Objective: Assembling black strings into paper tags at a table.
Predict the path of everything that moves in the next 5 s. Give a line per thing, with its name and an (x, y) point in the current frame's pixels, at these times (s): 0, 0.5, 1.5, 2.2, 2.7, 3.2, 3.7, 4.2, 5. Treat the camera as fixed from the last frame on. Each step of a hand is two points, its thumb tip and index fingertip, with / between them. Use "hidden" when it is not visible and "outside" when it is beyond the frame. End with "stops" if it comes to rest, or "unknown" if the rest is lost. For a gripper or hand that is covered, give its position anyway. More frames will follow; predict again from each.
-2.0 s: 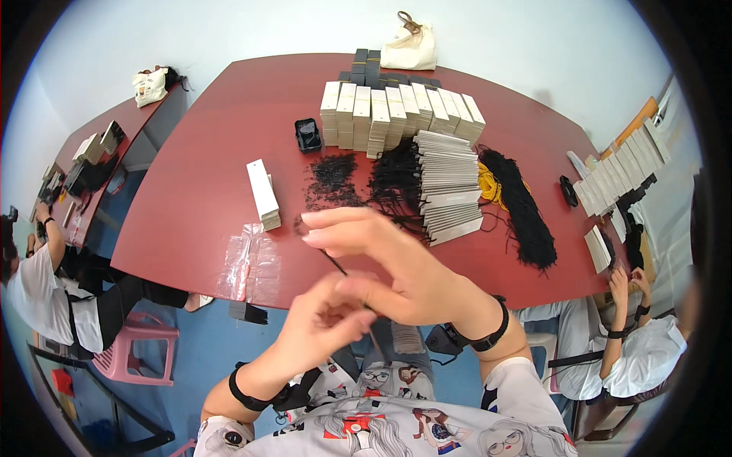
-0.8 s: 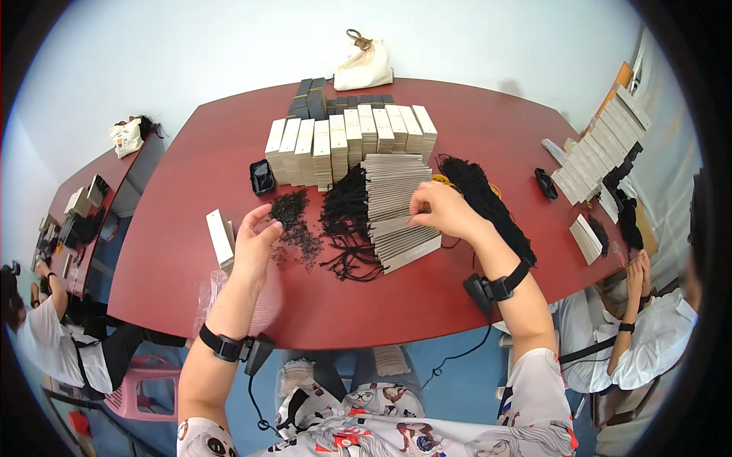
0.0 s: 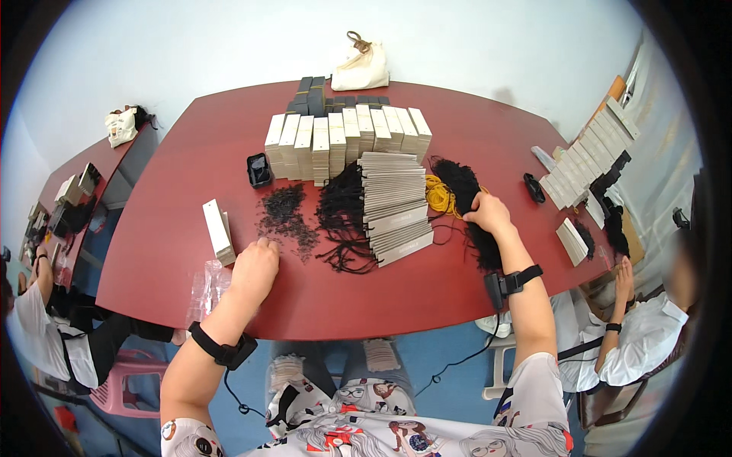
black string: hidden (489, 197) (463, 205) (418, 260) (374, 308) (370, 310) (360, 315) (356, 315) (316, 337)
left hand: (272, 256)/(270, 255) (270, 299)/(269, 295) unknown
right hand: (468, 214)/(477, 208) (491, 190)/(493, 194) (463, 199)/(473, 201) (433, 183)/(432, 190) (389, 276)/(393, 277) (376, 283)/(380, 275) (370, 309)/(373, 305) (364, 316)/(365, 311) (317, 342)/(317, 330)

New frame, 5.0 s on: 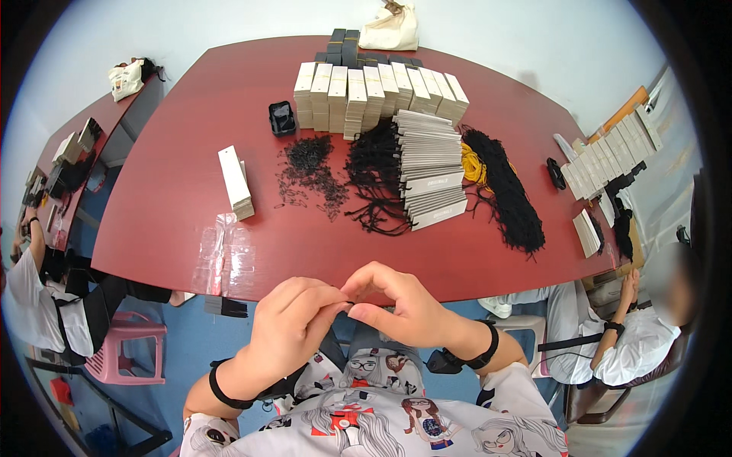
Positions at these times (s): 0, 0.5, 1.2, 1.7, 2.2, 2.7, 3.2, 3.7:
black string: (352, 304) (339, 277) (332, 285) (327, 288) (335, 307) (326, 305) (314, 291) (317, 291)
left hand: (340, 307)/(341, 297) (320, 295)/(316, 264) (322, 292)/(305, 287) (322, 299)/(306, 294) (325, 313)/(329, 296) (319, 298)/(319, 293) (305, 290)/(303, 287) (306, 300)/(304, 293)
right hand: (353, 310)/(353, 296) (347, 286)/(343, 284) (337, 294)/(344, 294) (338, 293)/(339, 288) (344, 308)/(338, 303) (336, 308)/(335, 300) (322, 286)/(310, 296) (321, 305)/(326, 305)

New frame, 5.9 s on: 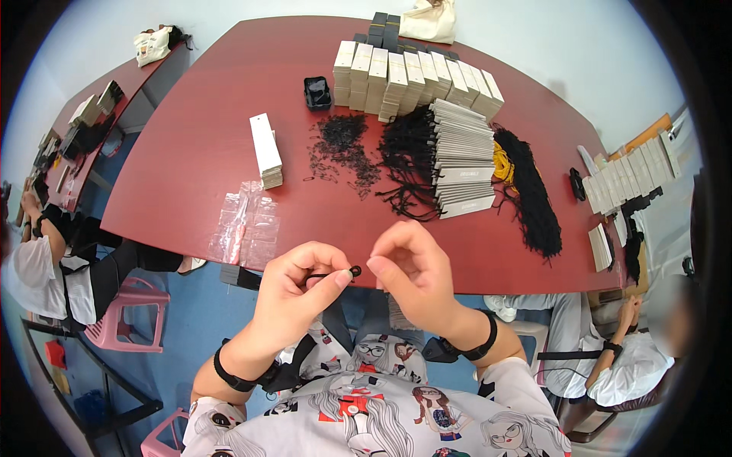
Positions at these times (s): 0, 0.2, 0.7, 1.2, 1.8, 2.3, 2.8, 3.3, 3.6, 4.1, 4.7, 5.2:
black string: (352, 272) (353, 273) (353, 283) (351, 286) (342, 285) (200, 347) (199, 305) (213, 315) (232, 317) (244, 291) stops
white paper tag: (265, 143) (265, 143) (265, 143) (265, 143) (265, 143) (265, 143) (259, 118) (275, 302) (268, 292) (268, 293) (264, 292) (261, 295)
left hand: (346, 278)/(347, 270) (345, 278)/(345, 272) (339, 291)/(341, 279) (345, 292)/(346, 281) (310, 301)/(316, 289) (205, 345)/(206, 337) (187, 322)/(190, 319) (214, 322)/(210, 310) (232, 323)/(229, 318) (243, 296)/(241, 291) (244, 295)/(242, 290) (242, 297)/(242, 298)
right hand: (370, 265)/(373, 260) (361, 281)/(368, 272) (358, 290)/(364, 281) (360, 288)/(362, 282) (364, 278)/(362, 281) (268, 186)/(292, 175) (269, 140)/(294, 132) (289, 314)/(296, 305) (284, 304)/(290, 294) (281, 305)/(287, 294) (278, 303)/(280, 290) (275, 306)/(281, 299)

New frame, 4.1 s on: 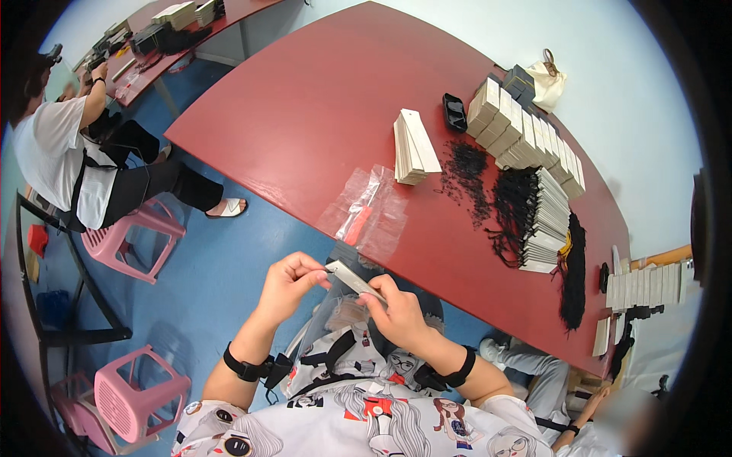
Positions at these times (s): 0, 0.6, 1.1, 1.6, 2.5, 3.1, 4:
white paper tag: (353, 281) (347, 278) (342, 280) (339, 279) (339, 282) (340, 285) (334, 303)
left hand: (324, 275)/(323, 269) (323, 274)/(322, 267) (322, 276)/(321, 276) (319, 275)/(318, 274) (320, 277)/(319, 276) (323, 278)/(323, 277) (316, 291)/(323, 284)
right hand: (364, 297)/(371, 288) (356, 294)/(363, 281) (352, 296)/(361, 290) (351, 296)/(358, 290) (349, 296)/(358, 293) (347, 300)/(360, 295) (348, 319)/(348, 303)

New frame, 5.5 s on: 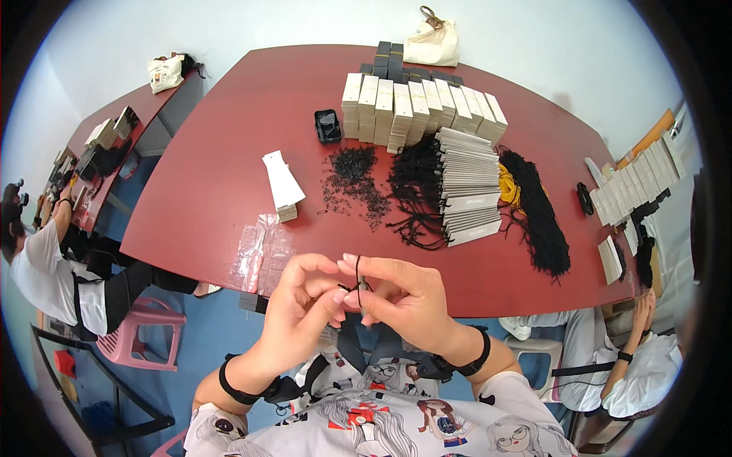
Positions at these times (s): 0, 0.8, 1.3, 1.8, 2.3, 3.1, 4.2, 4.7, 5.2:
black string: (357, 280) (408, 248) (336, 252) (426, 204) hidden hidden hidden hidden hidden
white paper tag: (364, 299) (371, 293) (387, 280) (467, 208) (472, 205) stops
black string: hidden hidden hidden hidden hidden (542, 196) (416, 285) (402, 289) (381, 290)
left hand: (337, 292)/(335, 267) (377, 307)/(379, 268) (361, 265)/(367, 262) (400, 201)/(409, 196) (330, 212)/(327, 193) (322, 215)/(321, 208) (312, 296)/(311, 290) (309, 307)/(309, 302) (300, 311)/(300, 307)
right hand: (358, 298)/(349, 261) (450, 209)/(457, 196) (395, 307)/(400, 255) (482, 214)/(485, 207) (510, 181)/(516, 179) (547, 183)/(547, 189) (436, 265)/(441, 262) (409, 260)/(410, 251) (389, 290)/(392, 286)

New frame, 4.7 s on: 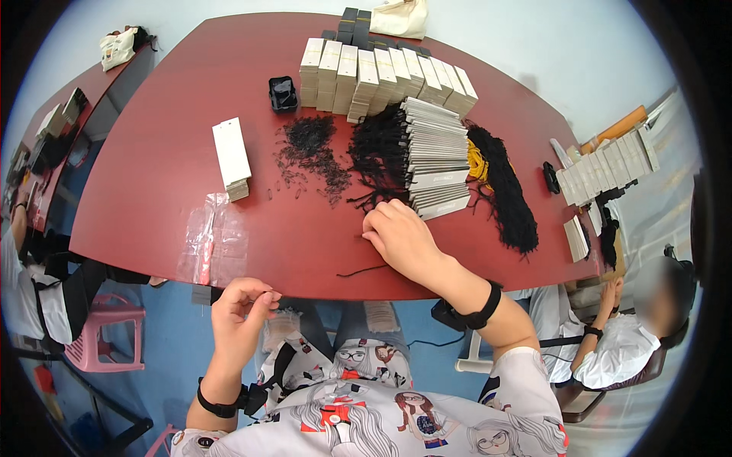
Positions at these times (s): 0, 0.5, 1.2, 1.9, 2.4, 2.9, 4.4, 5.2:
black string: (366, 270) (345, 273) (342, 276) (334, 290) (332, 267) (340, 261) (327, 298) (320, 266)
small black safety pin: (278, 294) (269, 297) hidden hidden (329, 269) (325, 264) hidden hidden
left hand: (268, 297)/(267, 291) (258, 302)/(257, 297) (317, 293)/(320, 274) (324, 291)/(327, 283) (322, 273)/(319, 267) (314, 274)/(314, 264) (320, 296)/(324, 284) (303, 270)/(302, 269)
right hand: (372, 238)/(374, 228) (353, 273)/(356, 268) (352, 281)/(355, 275) (339, 296)/(339, 284) (341, 278)/(340, 273) (345, 272)/(349, 272) (332, 297)/(328, 293) (334, 279)/(331, 273)

